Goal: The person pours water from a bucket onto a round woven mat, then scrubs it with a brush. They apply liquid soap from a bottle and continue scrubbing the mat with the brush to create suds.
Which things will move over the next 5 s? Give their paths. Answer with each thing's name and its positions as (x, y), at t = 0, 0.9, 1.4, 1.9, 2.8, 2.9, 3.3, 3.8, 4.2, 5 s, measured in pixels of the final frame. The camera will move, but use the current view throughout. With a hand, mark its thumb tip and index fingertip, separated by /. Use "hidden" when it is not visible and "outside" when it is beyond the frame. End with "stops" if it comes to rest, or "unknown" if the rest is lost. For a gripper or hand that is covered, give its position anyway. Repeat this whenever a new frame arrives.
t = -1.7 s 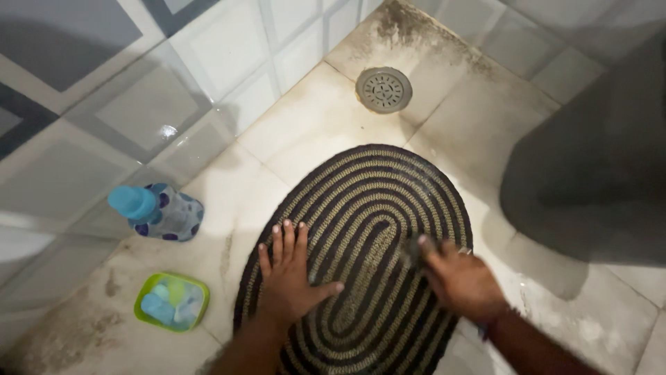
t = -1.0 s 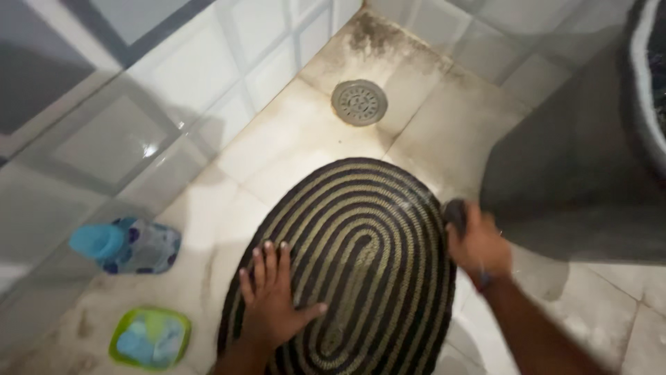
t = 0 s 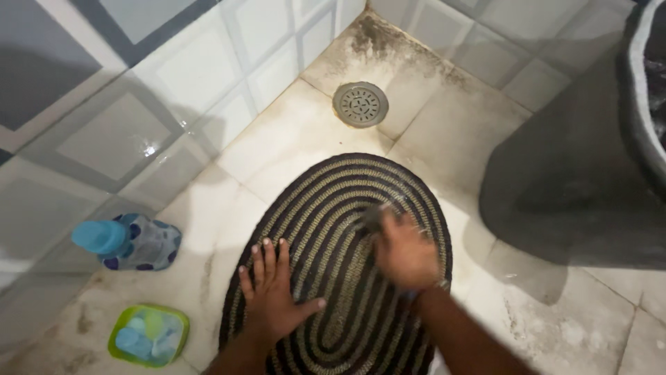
oval striped woven mat: (344, 283) (344, 283) (343, 283) (343, 279) (345, 287) (342, 284) (343, 285) (345, 278) (341, 286) (331, 290)
dark scrub brush: (377, 222) (299, 252) (367, 205) (352, 184) (313, 221) (369, 188) (329, 216) (322, 265) (400, 226) (395, 280)
left hand: (329, 303)/(280, 243) (326, 313)/(277, 244) (327, 320)/(279, 240) (335, 314)/(282, 239) (313, 301)/(246, 255) (315, 305)/(246, 256) (319, 313)/(251, 250) (318, 311)/(252, 251) (320, 313)/(257, 248) (298, 291)/(280, 207)
right hand: (377, 241)/(391, 209) (312, 264)/(320, 240) (369, 215)/(383, 183) (359, 196)/(373, 165) (330, 243)/(320, 216) (377, 198)/(385, 174) (345, 237)/(344, 205) (335, 272)/(323, 251) (403, 237)/(412, 201) (389, 292)/(410, 254)

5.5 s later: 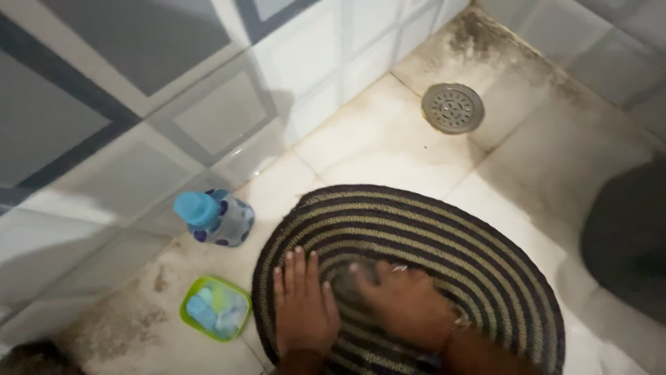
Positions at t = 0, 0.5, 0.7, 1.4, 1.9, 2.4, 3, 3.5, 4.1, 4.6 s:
dark scrub brush: (361, 279) (345, 254) (391, 194) (360, 251) (513, 252) (586, 320) outside stops
blue diamond-patterned soap bottle: (223, 219) (223, 219) (223, 219) (223, 219) (223, 219) (223, 219) hidden hidden (274, 167) outside
light blue bottle cap: (194, 207) (194, 207) (194, 207) (194, 207) (194, 207) (194, 207) (189, 213) (184, 218) (167, 106) hidden
left hand: (325, 283)/(309, 251) (323, 283)/(306, 254) (324, 282)/(307, 254) (327, 284)/(309, 256) (326, 283)/(309, 256) (338, 324)/(326, 303) outside/(160, 340) outside/(11, 270) outside/(18, 109) unknown
right hand: (378, 304)/(359, 269) (360, 277)/(352, 233) (385, 212)/(402, 177) (387, 251)/(391, 221) (512, 248)/(537, 237) (634, 325)/(624, 331) (357, 259)/(353, 238) (194, 239)/(194, 195) (96, 150)/(192, 78) unknown

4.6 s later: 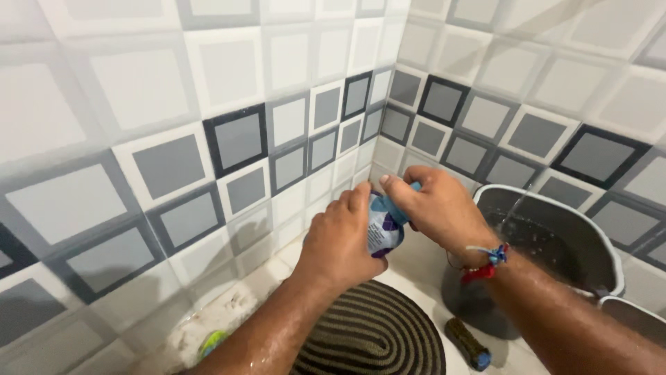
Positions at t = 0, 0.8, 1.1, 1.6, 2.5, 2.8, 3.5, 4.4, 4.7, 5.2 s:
blue diamond-patterned soap bottle: (377, 227) (361, 266) (361, 257) (354, 257) (354, 245) (368, 232) (358, 199) (326, 213) (326, 208) (331, 212)
light blue bottle cap: (408, 198) (413, 236) (413, 220) (439, 211) (442, 277) (449, 270) (451, 263) (446, 267) (447, 268) (439, 269)
left hand: (381, 262)/(366, 183) (377, 291)/(391, 235) (380, 282)/(386, 224) (375, 287)/(378, 233) (367, 275)/(396, 217) (373, 263)/(404, 197) (380, 194)/(367, 185) (348, 216)/(321, 186) (348, 211)/(320, 182) (353, 212)/(329, 184)
right hand: (385, 179)/(399, 202) (418, 213)/(417, 206) (413, 237)/(402, 201) (423, 230)/(420, 201) (402, 231)/(406, 269) (403, 229)/(414, 259) (418, 212)/(420, 246) (413, 240)/(423, 251) (412, 243)/(423, 253) (407, 245)/(417, 252)

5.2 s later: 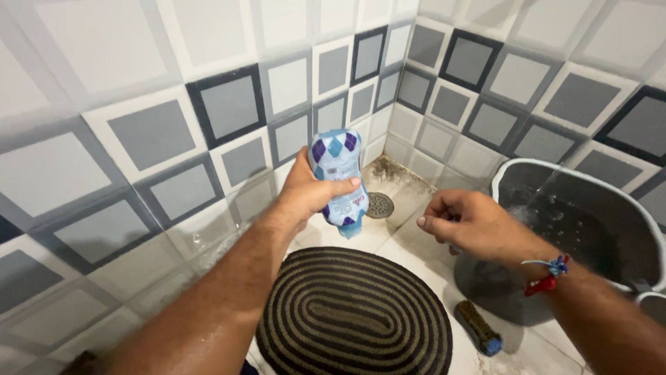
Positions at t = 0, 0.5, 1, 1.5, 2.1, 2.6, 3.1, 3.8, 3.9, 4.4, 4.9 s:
blue diamond-patterned soap bottle: (339, 181) (348, 186) (380, 199) (381, 199) (382, 196) (384, 195) (360, 176) (339, 168) (335, 164) (327, 158) (337, 177)
light blue bottle cap: (451, 248) (441, 249) (430, 249) (430, 244) hidden hidden (440, 225) hidden hidden hidden hidden
left hand: (356, 182)/(332, 150) (363, 187)/(341, 156) (394, 201)/(375, 163) (395, 208)/(379, 165) (399, 194)/(385, 165) (400, 193)/(379, 163) (373, 167)/(359, 147) (354, 155)/(333, 138) (349, 150)/(325, 133) (342, 142)/(321, 129) (356, 165)/(331, 146)
right hand: (415, 220)/(426, 229) (402, 217)/(411, 221) (389, 216)/(399, 197) (390, 216)/(401, 199) (389, 214)/(398, 192) (389, 212)/(397, 188) (409, 192)/(418, 177) (410, 204)/(414, 195) (410, 202)/(414, 194) (411, 204)/(415, 186) (407, 207)/(409, 194)

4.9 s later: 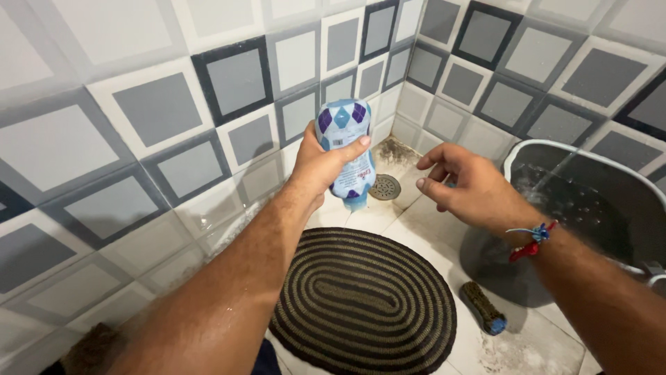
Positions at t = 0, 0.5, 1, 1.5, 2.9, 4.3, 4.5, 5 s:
blue diamond-patterned soap bottle: (347, 153) (361, 157) (359, 152) (345, 142) (363, 204) (397, 176) (399, 179) (404, 178)
light blue bottle cap: hidden (452, 183) (451, 183) (453, 186) (499, 208) (521, 220) (524, 221) (528, 223)
left hand: (367, 140)/(341, 121) (380, 146)/(350, 127) (378, 141)/(354, 123) (362, 132)/(332, 116) (383, 189)/(356, 176) (417, 173)/(379, 150) (419, 172)/(382, 149) (422, 176)/(387, 152)
right hand: (419, 183)/(421, 171) (418, 181)/(424, 173) (417, 184)/(423, 175) (422, 188)/(424, 181) (470, 211)/(473, 205) (492, 223)/(494, 216) (495, 226)/(498, 220) (499, 227)/(498, 220)

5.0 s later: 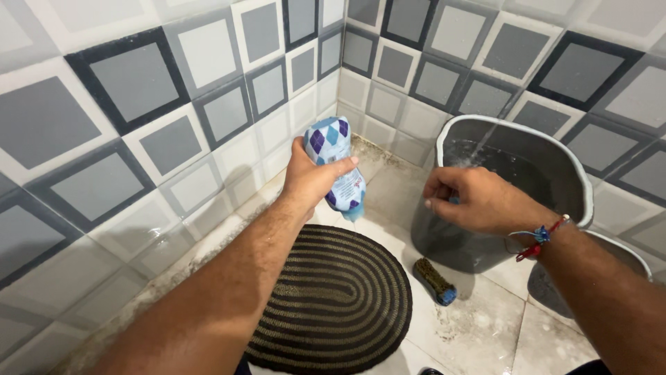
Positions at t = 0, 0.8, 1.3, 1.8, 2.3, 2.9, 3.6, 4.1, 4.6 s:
blue diamond-patterned soap bottle: (336, 167) (330, 155) (325, 151) (317, 147) (304, 154) (289, 143) (278, 134) (294, 141) (302, 140)
light blue bottle cap: (454, 198) (429, 246) (409, 249) (403, 270) hidden hidden (388, 255) (387, 163) (377, 162)
left hand: (351, 163)/(316, 142) (343, 142)/(319, 133) (336, 136)/(313, 128) (334, 137)/(296, 125) (320, 143)/(293, 131) (302, 133)/(280, 119) (278, 113)/(263, 107) (279, 119)/(288, 123) (296, 119)/(304, 127)
right hand: (428, 205)/(428, 198) (386, 227)/(392, 206) (376, 228)/(368, 208) (376, 256)/(372, 233) (359, 294)/(360, 264) (343, 310)/(355, 312) (354, 245)/(346, 244) (374, 168)/(389, 137) (362, 184)/(378, 147)

